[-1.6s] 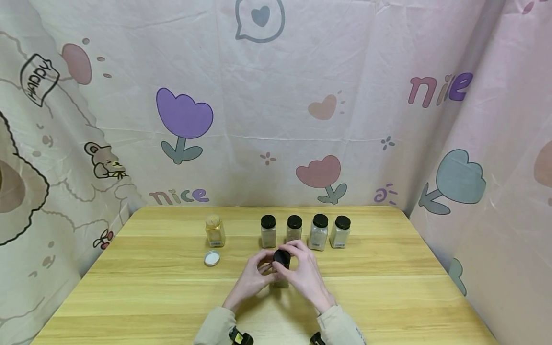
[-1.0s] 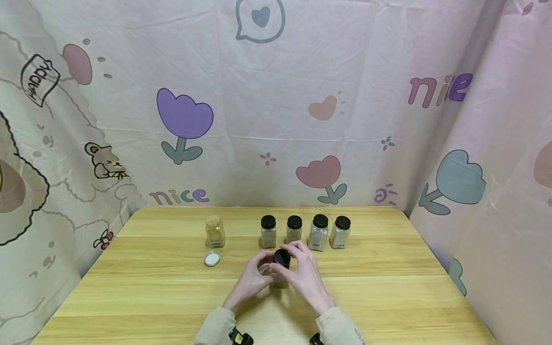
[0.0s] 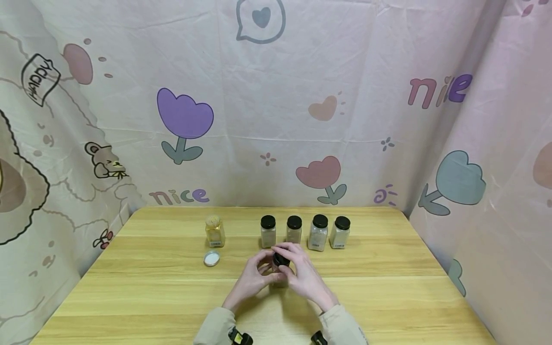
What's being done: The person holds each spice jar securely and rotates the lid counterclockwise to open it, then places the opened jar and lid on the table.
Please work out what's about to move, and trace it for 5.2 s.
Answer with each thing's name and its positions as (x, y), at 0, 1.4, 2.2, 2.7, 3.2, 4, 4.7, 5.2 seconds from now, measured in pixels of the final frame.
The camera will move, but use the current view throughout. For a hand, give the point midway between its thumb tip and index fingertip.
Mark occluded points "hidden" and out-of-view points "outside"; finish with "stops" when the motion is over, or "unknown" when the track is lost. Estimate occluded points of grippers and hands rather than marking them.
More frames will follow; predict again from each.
glass jar of reddish-brown spice: (279, 275) (258, 255) (245, 240) (242, 235) stops
black screw lid: (281, 259) (282, 253) (269, 263) (260, 262) (252, 258) (238, 258) stops
left hand: (277, 268) (253, 252) (236, 236) (234, 230) (228, 229) (213, 235) (213, 237) (217, 238)
right hand: (270, 260) (269, 257) (260, 266) (252, 265) (245, 260) (230, 260) (229, 258) (236, 257)

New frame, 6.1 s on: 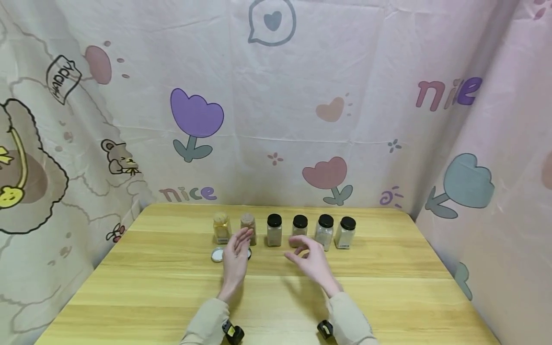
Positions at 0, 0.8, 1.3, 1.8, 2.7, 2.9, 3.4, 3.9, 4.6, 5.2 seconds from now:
glass jar of gray-beige spice: (274, 235) (274, 235) (274, 234) (274, 234) (276, 241) (277, 245) (282, 259) (288, 270) stops
black screw lid: (274, 220) (274, 220) (274, 220) (274, 220) (277, 228) (277, 231) (282, 245) (289, 253) stops
left hand: (241, 236) (261, 229) (265, 225) (266, 225) (272, 234) (274, 239) (280, 253) (286, 266) stops
right hand: (280, 250) (294, 250) (293, 249) (296, 248) (295, 250) (294, 250) (292, 252) (283, 257) (276, 256) (275, 257)

